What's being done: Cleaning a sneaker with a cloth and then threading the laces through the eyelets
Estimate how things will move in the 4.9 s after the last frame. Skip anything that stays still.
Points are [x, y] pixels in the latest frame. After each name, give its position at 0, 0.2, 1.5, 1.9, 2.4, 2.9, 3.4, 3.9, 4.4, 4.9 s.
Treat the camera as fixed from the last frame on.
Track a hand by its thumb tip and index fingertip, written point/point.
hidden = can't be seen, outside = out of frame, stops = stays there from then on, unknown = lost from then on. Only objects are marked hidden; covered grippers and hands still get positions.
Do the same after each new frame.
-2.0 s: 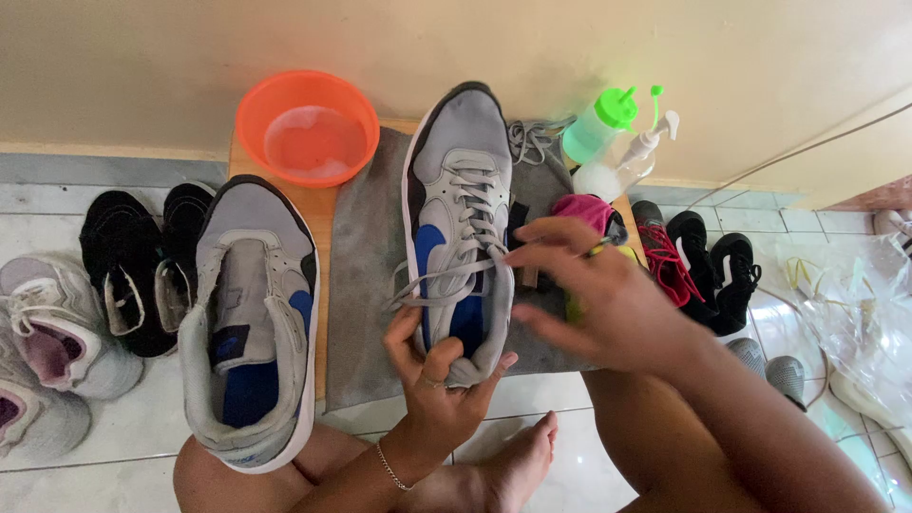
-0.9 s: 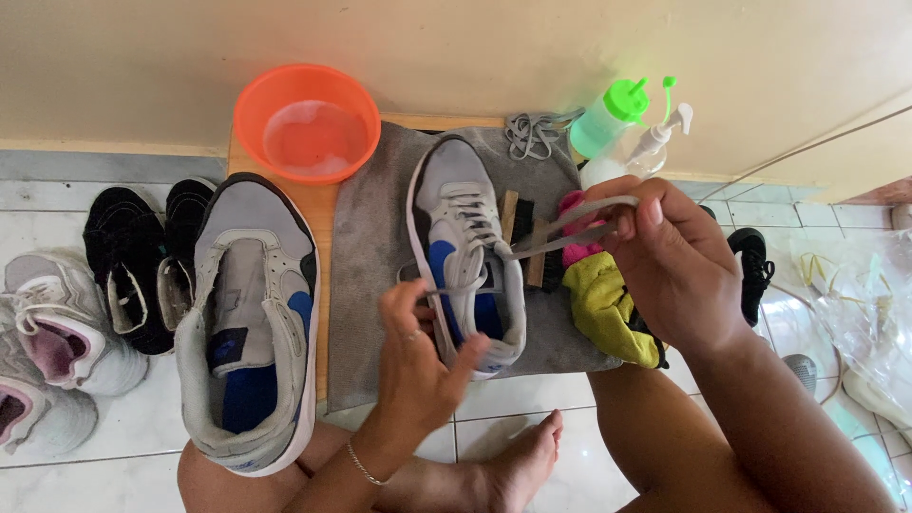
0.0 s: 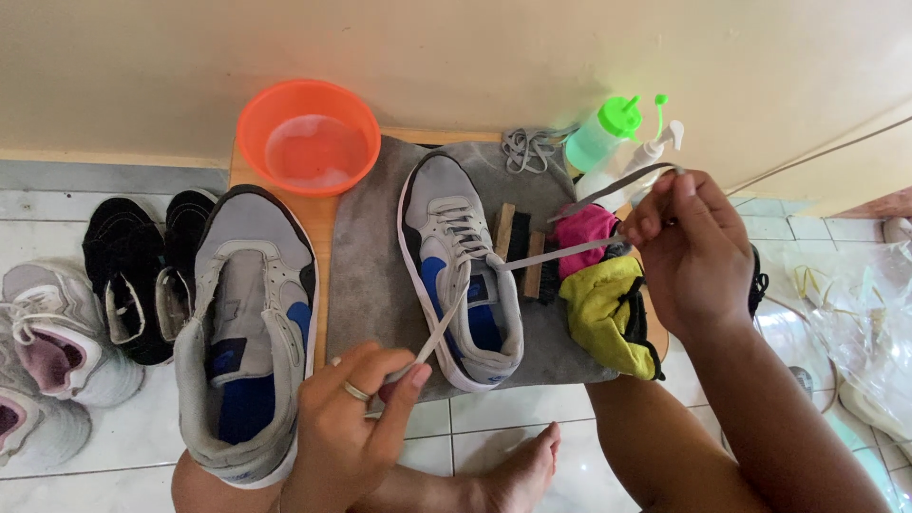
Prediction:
threaded grey shoelace: [492, 262] [486, 266] [500, 272] [497, 259] [474, 257] [473, 261] [474, 256] [476, 266] stops
left hand: [416, 368]/[410, 371] [443, 444]/[439, 440] [476, 284]/[509, 256] [465, 253]/[481, 249] [326, 301]/[333, 293] [411, 299]/[416, 254] [445, 280]/[448, 278] [410, 286]/[419, 289] [454, 287]/[434, 272] [449, 295]/[445, 313]
right hand: [680, 185]/[663, 194] [562, 271]/[536, 255] [550, 299]/[524, 284] [547, 269]/[539, 270] [695, 177]/[676, 180] [505, 282]/[495, 240] [541, 235]/[534, 229] [577, 281]/[558, 291] [510, 297]/[503, 257] [529, 264]/[526, 280]

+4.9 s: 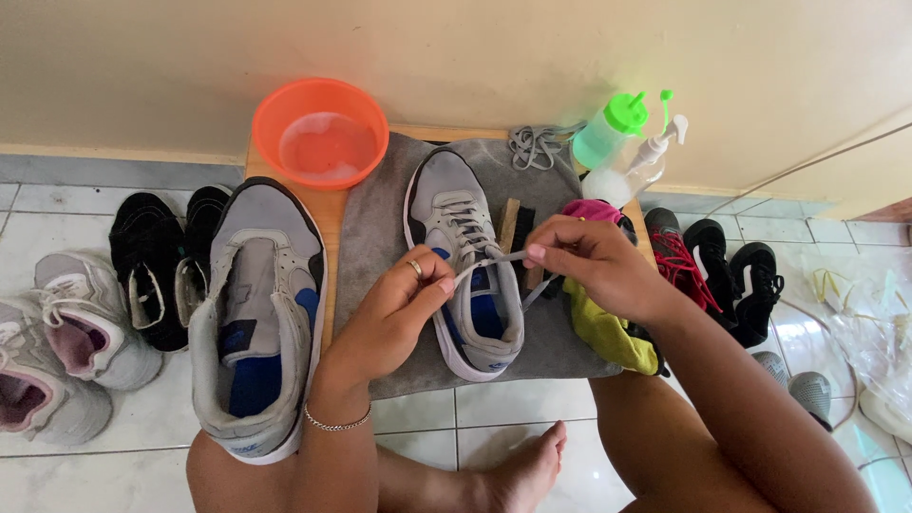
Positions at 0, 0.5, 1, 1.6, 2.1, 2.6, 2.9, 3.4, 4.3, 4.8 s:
threaded grey shoelace: [479, 255] [495, 238] [498, 225] [505, 231] [505, 250] [496, 241] [498, 242] [489, 250] [488, 263] [481, 265]
left hand: [450, 282]/[446, 300] [473, 229]/[472, 223] [493, 241]/[483, 218] [499, 232]/[490, 229] [485, 247]/[471, 222] [477, 235]/[494, 219] [482, 241]/[496, 206] [449, 231]/[449, 237] [441, 230]/[448, 253] [435, 228]/[418, 246]
right hand: [529, 253]/[526, 270] [535, 211]/[517, 224] [498, 227]/[499, 209] [510, 240]/[493, 213] [505, 248]/[496, 250] [507, 234]/[499, 235] [505, 241]/[494, 237] [511, 254]/[506, 246] [540, 258]/[548, 262] [552, 284]/[562, 278]

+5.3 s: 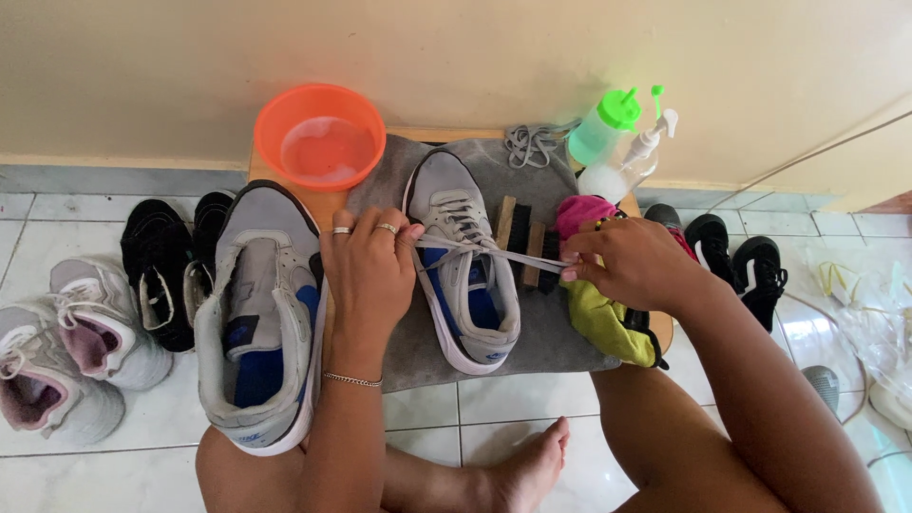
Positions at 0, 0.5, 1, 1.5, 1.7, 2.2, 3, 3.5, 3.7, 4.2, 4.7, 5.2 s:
grey and blue laced sneaker: [460, 262] [460, 262] [457, 262] [434, 180] [454, 195] [433, 209] [427, 212] [434, 211] [432, 213] stops
loose grey shoelace: [532, 144] [532, 144] [532, 144] [532, 144] [532, 144] [532, 144] [534, 147] [542, 199] [517, 164] [517, 164] [517, 164] [617, 122]
threaded grey shoelace: [475, 247] [424, 177] stops
dark wooden brush: [542, 258] [542, 258] [542, 258] [542, 258] [542, 258] [542, 258] [542, 258] [542, 258] [531, 253] [484, 129] stops
light wooden brush with black bristles: [513, 224] [513, 224] [513, 224] [513, 224] [513, 224] [513, 224] [513, 224] [513, 224] [513, 224] [513, 224] [502, 217] [505, 163]
left hand: [424, 225]/[405, 241] [425, 245]/[414, 218] [425, 284]/[414, 249] [436, 305]/[417, 255] [461, 325]/[439, 257] [455, 306]/[438, 254] [454, 302]/[422, 270] [469, 304]/[437, 268] [469, 307]/[437, 268] [467, 306]/[437, 267] stops
right hand: [564, 270]/[576, 266] [536, 303]/[539, 234] [497, 372]/[507, 337] [479, 295]/[477, 276] [473, 294]/[469, 272] [456, 296]/[450, 270] [539, 188]/[526, 178] [562, 237]/[552, 215] [528, 303]/[537, 217] [509, 217]/[532, 166] [497, 248]/[514, 191] [649, 95]/[648, 77]

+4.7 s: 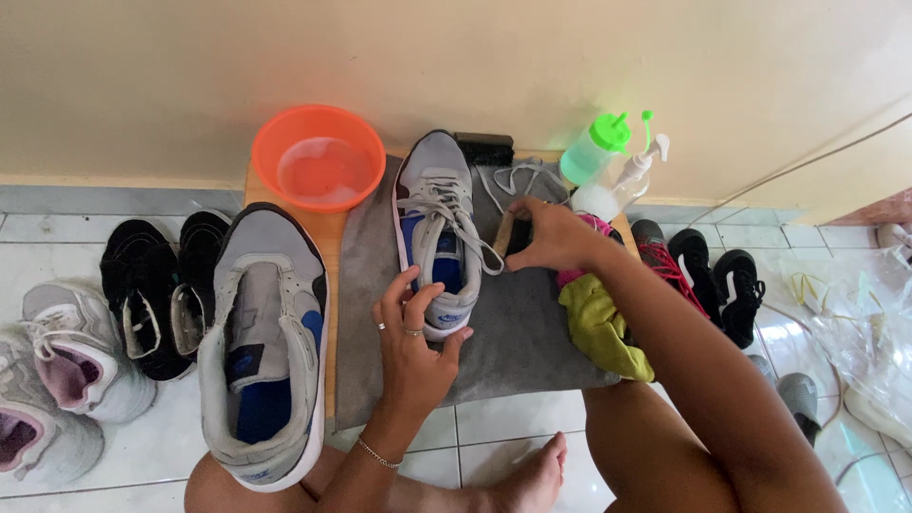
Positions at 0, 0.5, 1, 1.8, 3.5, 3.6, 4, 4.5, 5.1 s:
grey and blue laced sneaker: [436, 235] [438, 230] [445, 232] [445, 232] [445, 232] [445, 232] [445, 232] [440, 237] [354, 291]
grey and blue unlaced sneaker: [264, 345] [264, 345] [264, 345] [264, 345] [432, 331] [499, 372] [555, 402] [592, 169] [566, 186]
loose grey shoelace: [520, 181] [634, 149] [606, 244] [570, 367] stops
light wooden brush with black bristles: [512, 237] [540, 192] [540, 192] [528, 202] [552, 167] stops
left hand: [472, 327]/[444, 287] [468, 327]/[441, 285] [466, 327]/[440, 284] [459, 340]/[458, 322] [310, 485]/[317, 488] outside/[458, 482] [514, 494]/[511, 502] [463, 327]/[444, 279] [329, 466]/[321, 469]
right hand: [499, 265]/[512, 209] [649, 120]/[648, 104] unknown

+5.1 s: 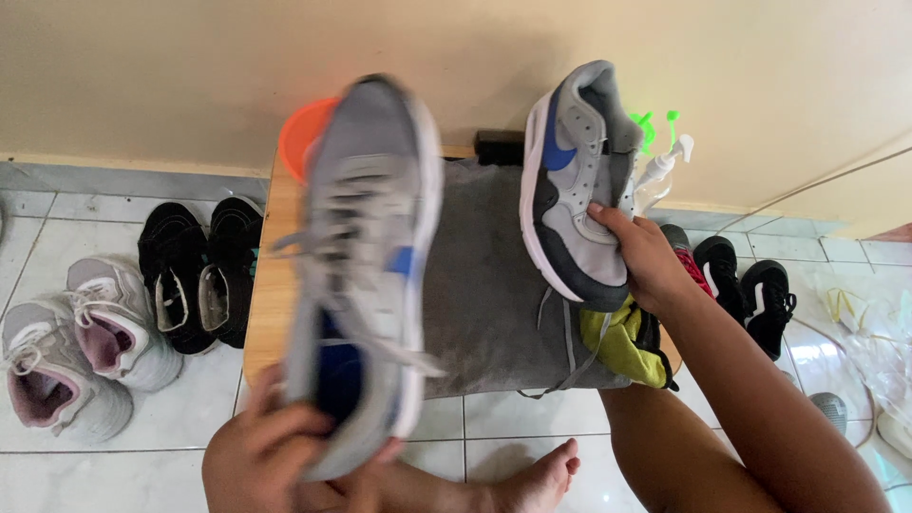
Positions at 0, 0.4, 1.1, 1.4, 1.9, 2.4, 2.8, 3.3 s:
grey and blue laced sneaker: [363, 278] [274, 298] [284, 296] stops
grey and blue unlaced sneaker: [581, 185] [544, 210] [508, 257] stops
loose grey shoelace: [567, 349] [567, 349] [572, 314] [546, 305] [506, 312] [510, 321] [519, 323] [500, 341]
left hand: [331, 443]/[323, 446] [343, 385]/[287, 374] [510, 399]/[496, 371] [526, 399]/[495, 328] [478, 337]/[476, 281] [430, 349]/[439, 343] [442, 324]/[453, 317] [447, 322]/[455, 309]
right hand: [592, 211]/[581, 220] [557, 230]/[546, 232] [581, 221]/[590, 198] [576, 300]/[582, 278] [519, 314]/[513, 298] [526, 289]/[522, 282] [557, 265]/[553, 245] [520, 306]/[508, 281]

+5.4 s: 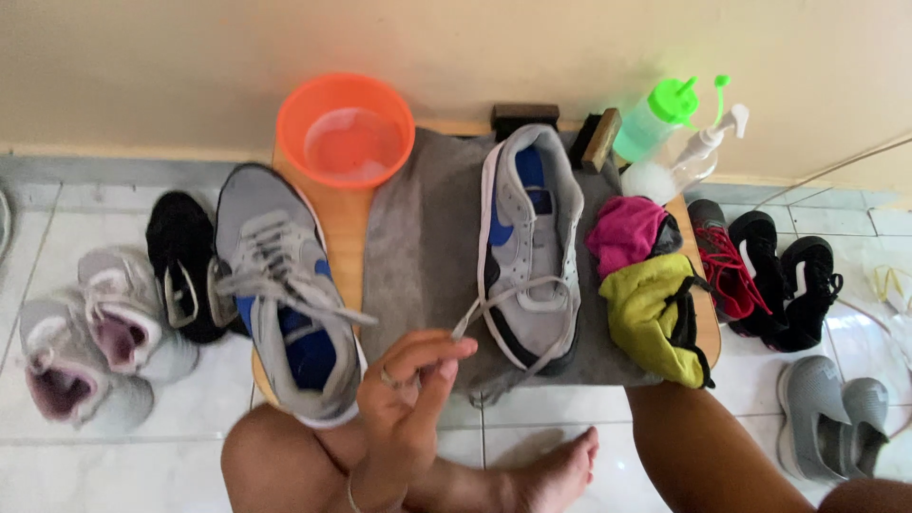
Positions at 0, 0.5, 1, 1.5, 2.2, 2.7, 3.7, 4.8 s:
loose grey shoelace: [506, 321] [489, 334] [483, 404] [486, 405] [491, 422] [492, 415] [487, 408] [485, 411]
left hand: [450, 358]/[468, 348] [440, 395]/[438, 391] [485, 322]/[495, 298] [506, 299]/[506, 297] [507, 300]/[502, 302] [505, 303]/[500, 306] [490, 310]/[490, 309] [501, 302]/[498, 305]

